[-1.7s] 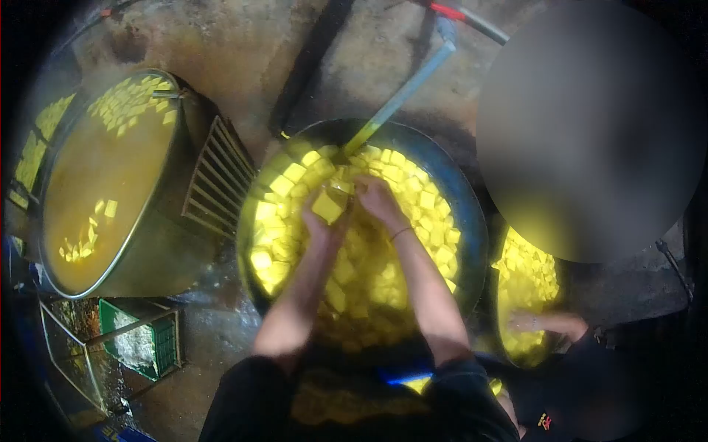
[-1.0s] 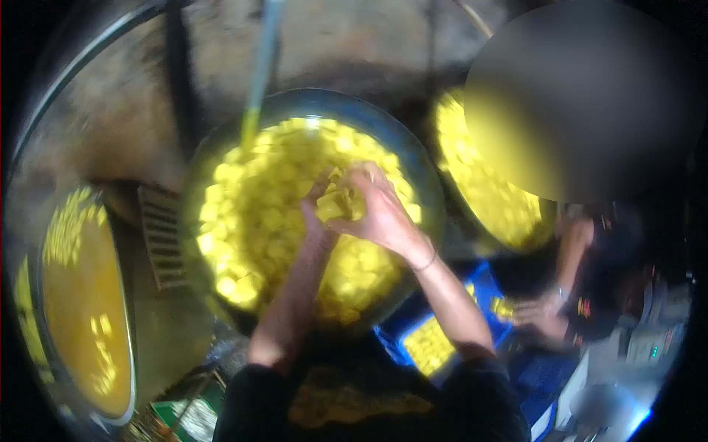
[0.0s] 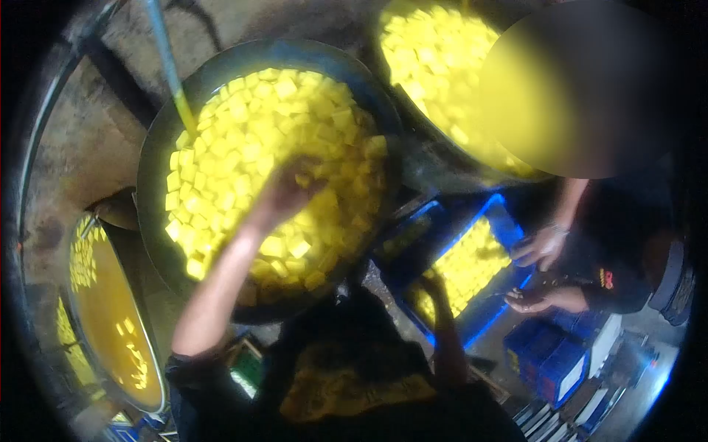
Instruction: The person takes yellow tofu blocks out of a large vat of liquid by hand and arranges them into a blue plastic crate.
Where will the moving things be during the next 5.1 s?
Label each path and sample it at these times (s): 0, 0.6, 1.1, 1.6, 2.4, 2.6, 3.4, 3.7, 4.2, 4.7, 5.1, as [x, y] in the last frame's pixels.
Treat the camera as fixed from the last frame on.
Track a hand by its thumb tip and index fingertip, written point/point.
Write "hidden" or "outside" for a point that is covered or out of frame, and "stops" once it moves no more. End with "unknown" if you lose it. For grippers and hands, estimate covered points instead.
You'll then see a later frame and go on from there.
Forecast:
stack of yellow tofu blocks: hidden hidden hidden [241, 161] [217, 173] [184, 193] [321, 200] [471, 303] [451, 318] hidden hidden
left hand: [321, 182]/[322, 163] [310, 208]/[314, 193] [269, 185]/[274, 168] [229, 155]/[236, 148] [201, 173]/[209, 156] [169, 193]/[170, 178] [297, 151]/[337, 139] [480, 218]/[481, 220] [477, 261]/[472, 253] [342, 228]/[345, 201] [309, 244]/[308, 238]
right hand: [424, 277]/[429, 270] [335, 195]/[319, 188] [263, 135]/[266, 130] [259, 133]/[261, 123] [194, 154]/[203, 145] [217, 163]/[216, 161] [312, 233]/[299, 156] [475, 298]/[468, 269] [452, 308]/[447, 304] [422, 309]/[424, 299] [341, 227]/[329, 209]

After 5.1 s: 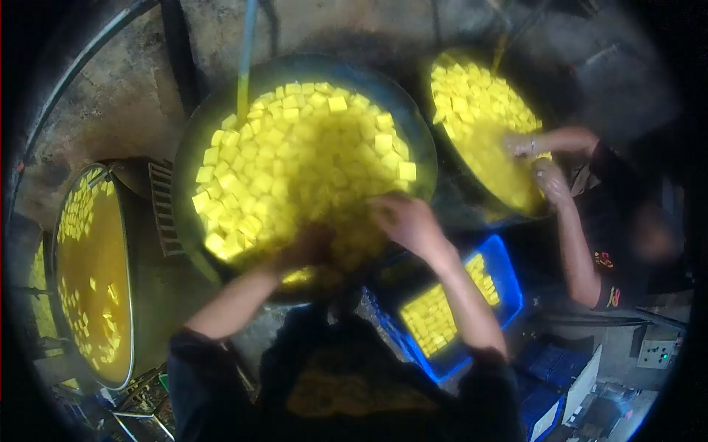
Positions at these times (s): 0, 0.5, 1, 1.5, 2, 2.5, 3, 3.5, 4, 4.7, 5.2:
stack of yellow tofu blocks: hidden hidden [258, 162] [258, 153] [274, 145] [253, 154] [345, 143] [469, 305] hidden hidden hidden
left hand: [335, 243]/[333, 239] [293, 214]/[295, 194] [267, 168]/[268, 160] [250, 144]/[257, 135] [265, 144]/[275, 134] [241, 145]/[249, 135] [337, 124]/[356, 125] [503, 214]/[493, 217] [417, 138]/[422, 134] [346, 220]/[346, 205] [326, 143]/[313, 145]
right hand: [384, 219]/[378, 201] [322, 182]/[320, 178] [294, 149]/[292, 144] [286, 141]/[287, 131] [259, 136]/[261, 121] [283, 120]/[282, 113] [339, 157]/[350, 110] [477, 298]/[469, 296] [407, 299]/[420, 298] [356, 187]/[345, 183] [326, 110]/[329, 109]

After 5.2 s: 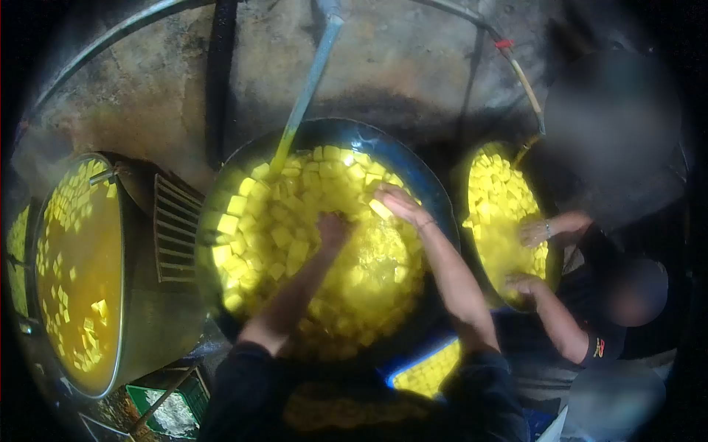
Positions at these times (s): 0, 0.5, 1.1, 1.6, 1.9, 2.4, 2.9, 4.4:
stack of yellow tofu blocks: hidden hidden [324, 217] [302, 221] [312, 231] [483, 330] [415, 397] hidden
left hand: [358, 223]/[344, 220] [335, 218]/[331, 210] [318, 208]/[325, 203] [287, 210]/[297, 199] [300, 214]/[311, 209] [469, 291]/[489, 299] [470, 354]/[459, 345] [362, 290]/[364, 269]
right hand: [371, 198]/[372, 194] [329, 183]/[332, 173] [327, 215]/[328, 203] [339, 243]/[342, 227] [342, 254]/[344, 239] [470, 352]/[482, 311] [412, 386]/[419, 392] [374, 230]/[373, 227]

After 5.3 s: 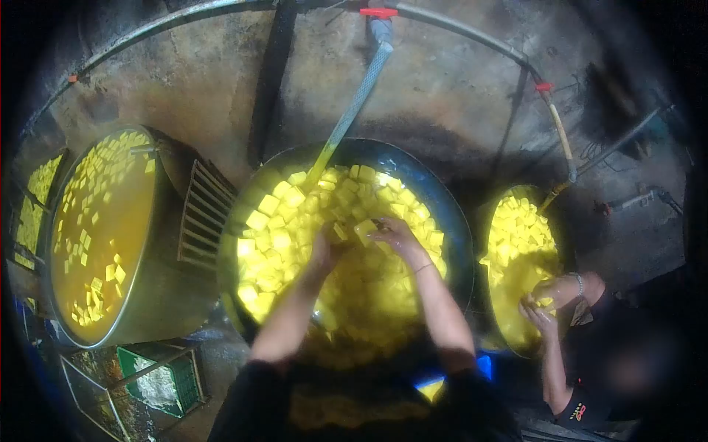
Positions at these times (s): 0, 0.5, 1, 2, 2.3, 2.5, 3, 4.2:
stack of yellow tofu blocks: [338, 232] [350, 237] [281, 234] [487, 402] [430, 398] hidden hidden hidden
left hand: [336, 224]/[345, 221] [337, 229]/[347, 224] [269, 223]/[276, 212] [496, 357]/[490, 366] [493, 354]/[489, 349] [496, 331]/[495, 322] [364, 341]/[369, 329] [337, 263]/[344, 250]
right hand: [371, 234]/[371, 220] [343, 234]/[354, 217] [319, 224]/[318, 216] [484, 398]/[488, 385] [436, 393]/[433, 394] [402, 385]/[411, 386] [460, 367]/[467, 364] [353, 242]/[358, 232]

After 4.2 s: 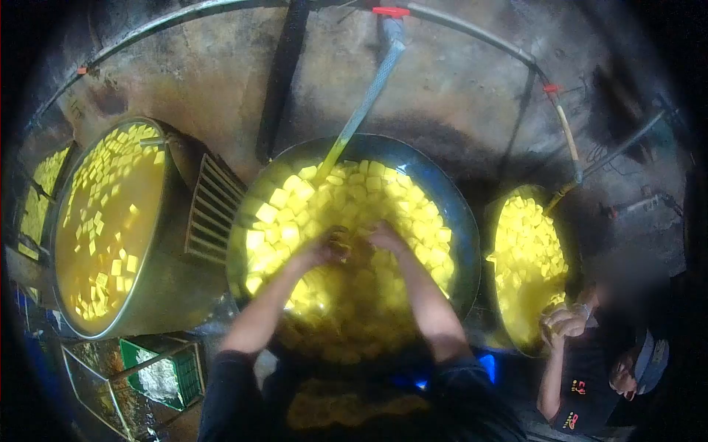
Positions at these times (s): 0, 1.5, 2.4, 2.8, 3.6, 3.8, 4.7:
stack of yellow tofu blocks: [342, 240] [295, 227] [440, 422] [404, 414] hidden hidden hidden
left hand: [345, 256]/[352, 244] [284, 210]/[294, 202] [477, 385]/[469, 379] [469, 382]/[462, 368] [359, 334]/[360, 327] [366, 327]/[373, 311] [353, 235]/[353, 223]
right hand: [361, 237]/[366, 227] [329, 249]/[327, 237] [451, 417]/[445, 412] [400, 407]/[414, 414] [387, 304]/[387, 298] [382, 296]/[386, 291] [367, 222]/[373, 220]

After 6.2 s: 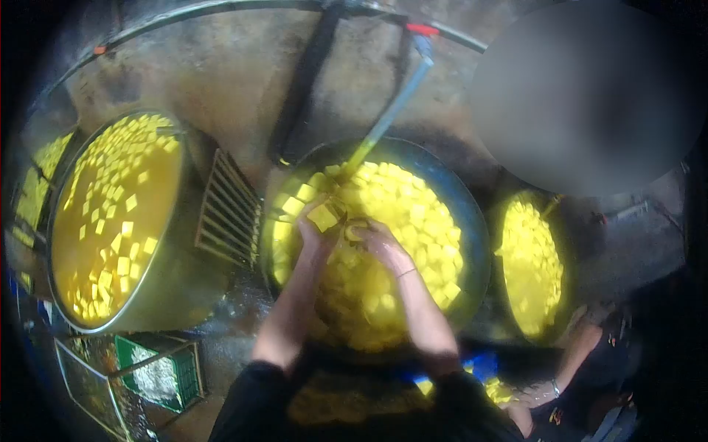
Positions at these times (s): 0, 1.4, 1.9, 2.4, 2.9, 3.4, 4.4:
stack of yellow tofu blocks: hidden hidden hidden hidden hidden [399, 224] [337, 219]
left hand: [320, 201]/[331, 193] [503, 284]/[495, 276] [400, 290]/[406, 278] [403, 269]/[406, 257] [402, 247]/[399, 236] [393, 213]/[395, 209] [334, 208]/[333, 196]
right hand: [358, 232]/[354, 224] [416, 374]/[424, 376] [483, 318]/[490, 308] [426, 273]/[421, 268] [417, 216]/[415, 203] [408, 227]/[410, 216] [378, 207]/[376, 201]

